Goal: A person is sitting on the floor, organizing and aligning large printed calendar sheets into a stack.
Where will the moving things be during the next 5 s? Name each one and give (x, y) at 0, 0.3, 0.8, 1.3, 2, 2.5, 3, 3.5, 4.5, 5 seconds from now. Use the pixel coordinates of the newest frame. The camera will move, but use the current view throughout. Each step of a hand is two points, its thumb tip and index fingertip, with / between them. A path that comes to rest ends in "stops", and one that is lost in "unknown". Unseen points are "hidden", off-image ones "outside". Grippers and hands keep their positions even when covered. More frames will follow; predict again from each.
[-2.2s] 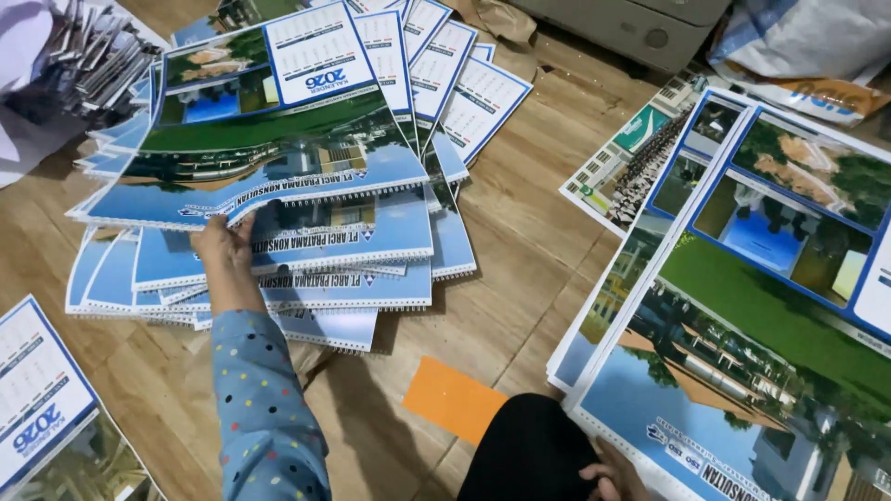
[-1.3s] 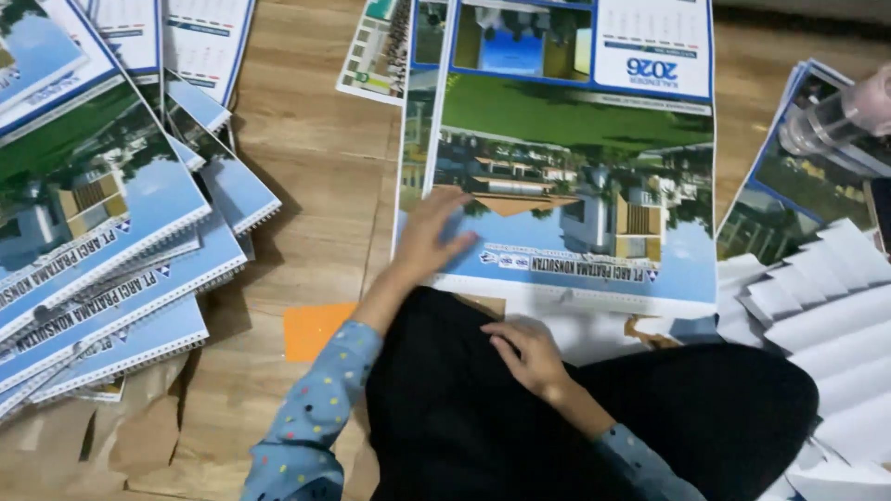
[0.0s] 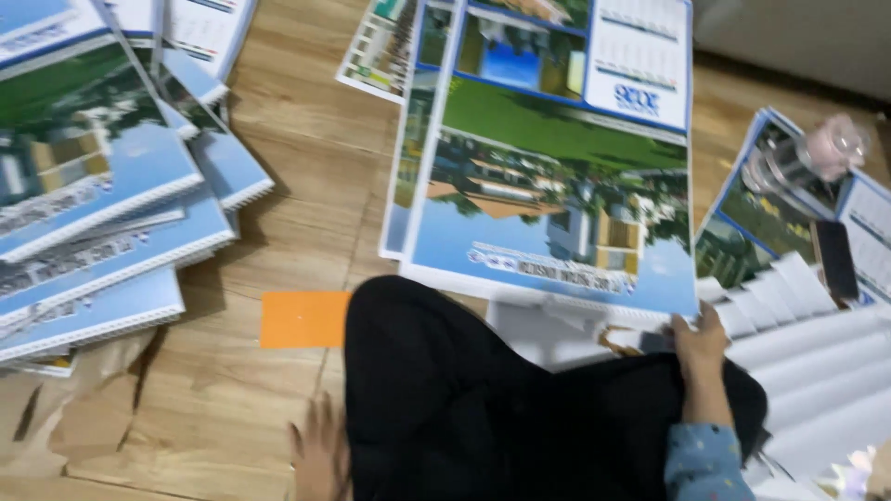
2026 calendar with blue cover: (557, 136) (574, 152) (573, 124) (560, 129) (556, 139) (558, 142) (541, 135) (538, 129) (549, 177) (540, 178)
left hand: (348, 443)/(341, 406) (340, 451)/(347, 427) (270, 366)/(276, 353) (542, 249)/(571, 230) (554, 289)/(558, 255) (555, 295)/(559, 253) (543, 262)/(540, 261) (550, 265)/(559, 256) (394, 209)/(382, 199) (466, 161)/(452, 141)
right hand: (676, 316)/(702, 302) (696, 308)/(704, 305) (724, 281)/(730, 275) (774, 224)/(776, 228) (689, 303)/(690, 317) (728, 260)/(731, 258) (777, 410)/(766, 409) (799, 450)/(783, 436) (676, 271)/(680, 248) (677, 202)/(694, 202)

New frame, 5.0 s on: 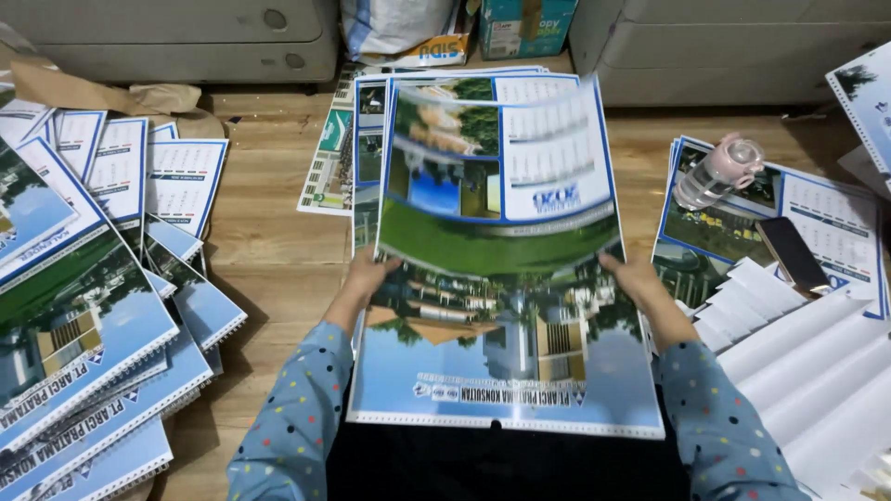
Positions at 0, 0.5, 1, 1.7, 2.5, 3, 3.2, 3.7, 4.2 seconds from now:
2026 calendar with blue cover: (501, 244) (541, 127) (528, 136) (468, 208) (457, 212) (471, 221) (478, 215) stops
accordion-folded white paper: (810, 376) (810, 376) (810, 376) (810, 376) (810, 376) (810, 376) (831, 366) outside outside
left hand: (405, 259)/(392, 244) (395, 169)/(346, 141) (392, 235)/(371, 220) (355, 288)/(342, 283) (489, 370)/(496, 365) (508, 364)/(515, 375) (509, 362)/(514, 369) (505, 370)/(506, 370) (501, 372)/(503, 370)
right hand: (600, 253)/(620, 248) (687, 195)/(695, 186) (605, 263)/(640, 242) (580, 299)/(586, 285) (571, 310)/(578, 292) (771, 364)/(803, 374) (779, 427)/(794, 441) outside unknown

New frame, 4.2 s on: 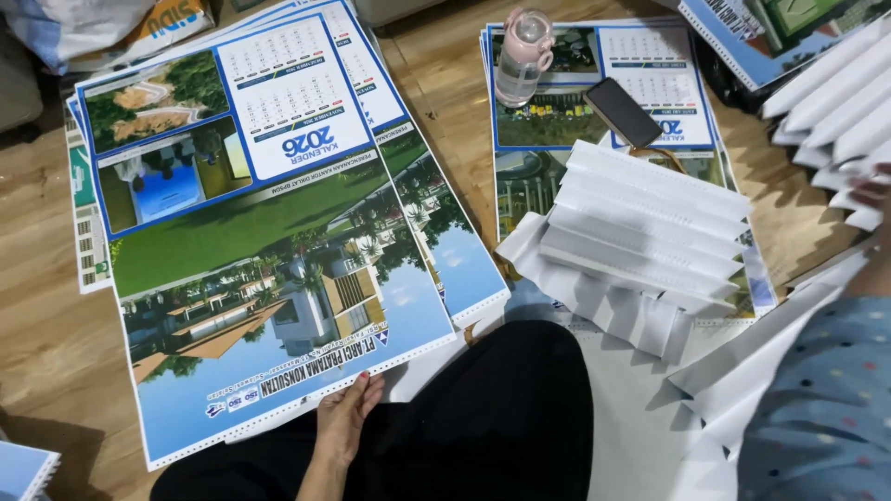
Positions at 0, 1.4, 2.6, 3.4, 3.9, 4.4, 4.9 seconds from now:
2026 calendar with blue cover: (258, 216) (260, 224) (264, 246) stops
white wire binding coil: hidden hidden (423, 363) (415, 366) (405, 363) stops
left hand: (365, 378)/(370, 373) (373, 373)/(378, 376) (377, 382)/(386, 386) (374, 378)/(385, 379) (371, 372)/(387, 379) (372, 370)/(394, 376) (370, 372)/(386, 379)

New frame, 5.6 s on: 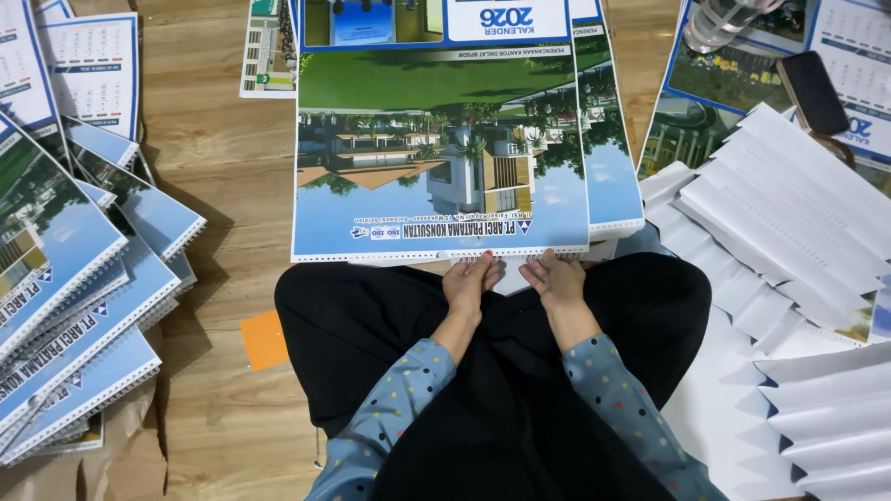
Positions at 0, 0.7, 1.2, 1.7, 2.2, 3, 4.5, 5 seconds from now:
2026 calendar with blue cover: (439, 95) (437, 93) (437, 89) (436, 89) (474, 57) (480, 42) (481, 82) (482, 84)
white wire binding coil: (518, 253) (518, 251) (517, 250) (513, 247) (607, 165) (602, 156) (605, 215) (608, 216)
white wire binding coil: hidden hidden hidden hidden hidden hidden (545, 304) (484, 283)
left hand: (491, 252)/(485, 263) (477, 248)/(471, 259) (462, 247)/(461, 261) (443, 245)/(446, 253) (506, 222)/(515, 225) (390, 233)/(397, 239) (407, 270)/(413, 269) (448, 287)/(452, 277)
right hand: (545, 250)/(558, 253) (550, 251)/(552, 250) (561, 245)/(557, 251) (563, 239)/(565, 241) (752, 214)/(757, 209) (741, 216)/(761, 211) (617, 244)/(610, 233) (528, 263)/(507, 264)

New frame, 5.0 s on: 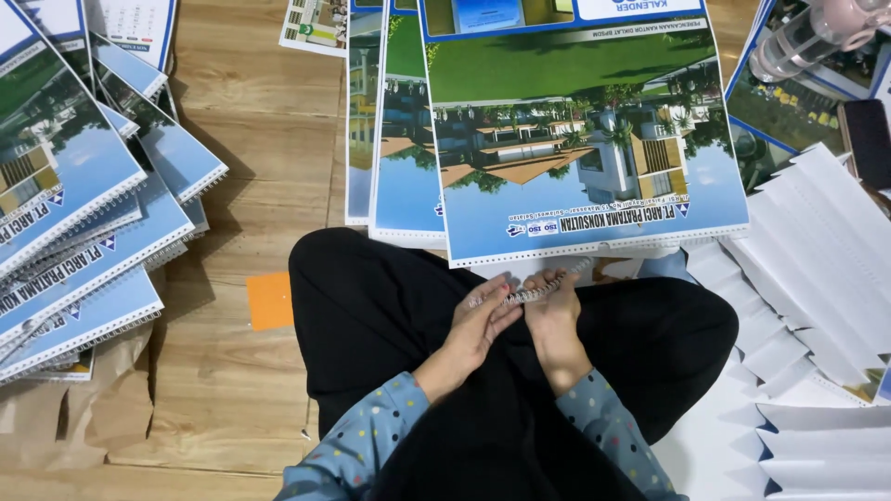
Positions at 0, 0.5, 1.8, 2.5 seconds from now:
white wire binding coil: (536, 288) (517, 275) (516, 260) (507, 262)
left hand: (506, 287)/(503, 277) (484, 270)/(480, 267) (486, 258)/(484, 265) (473, 262)/(465, 274)
right hand: (579, 274)/(559, 271) (553, 269)/(540, 266) (554, 251)/(544, 265) (548, 256)/(533, 268)

